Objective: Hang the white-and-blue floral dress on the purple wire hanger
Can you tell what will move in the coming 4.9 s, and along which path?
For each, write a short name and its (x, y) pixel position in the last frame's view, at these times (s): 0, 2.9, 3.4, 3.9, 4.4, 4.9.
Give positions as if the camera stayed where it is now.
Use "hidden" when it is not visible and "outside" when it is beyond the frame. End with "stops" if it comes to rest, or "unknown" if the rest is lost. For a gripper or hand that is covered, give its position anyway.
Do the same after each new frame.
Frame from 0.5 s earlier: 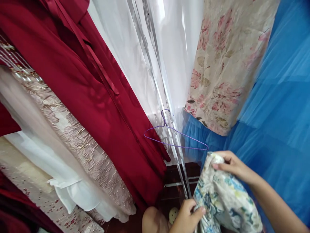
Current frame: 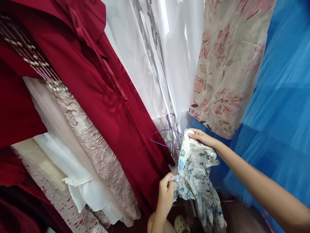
white-and-blue floral dress: (198, 176) hidden (183, 184) (188, 177) (181, 169) (189, 173)

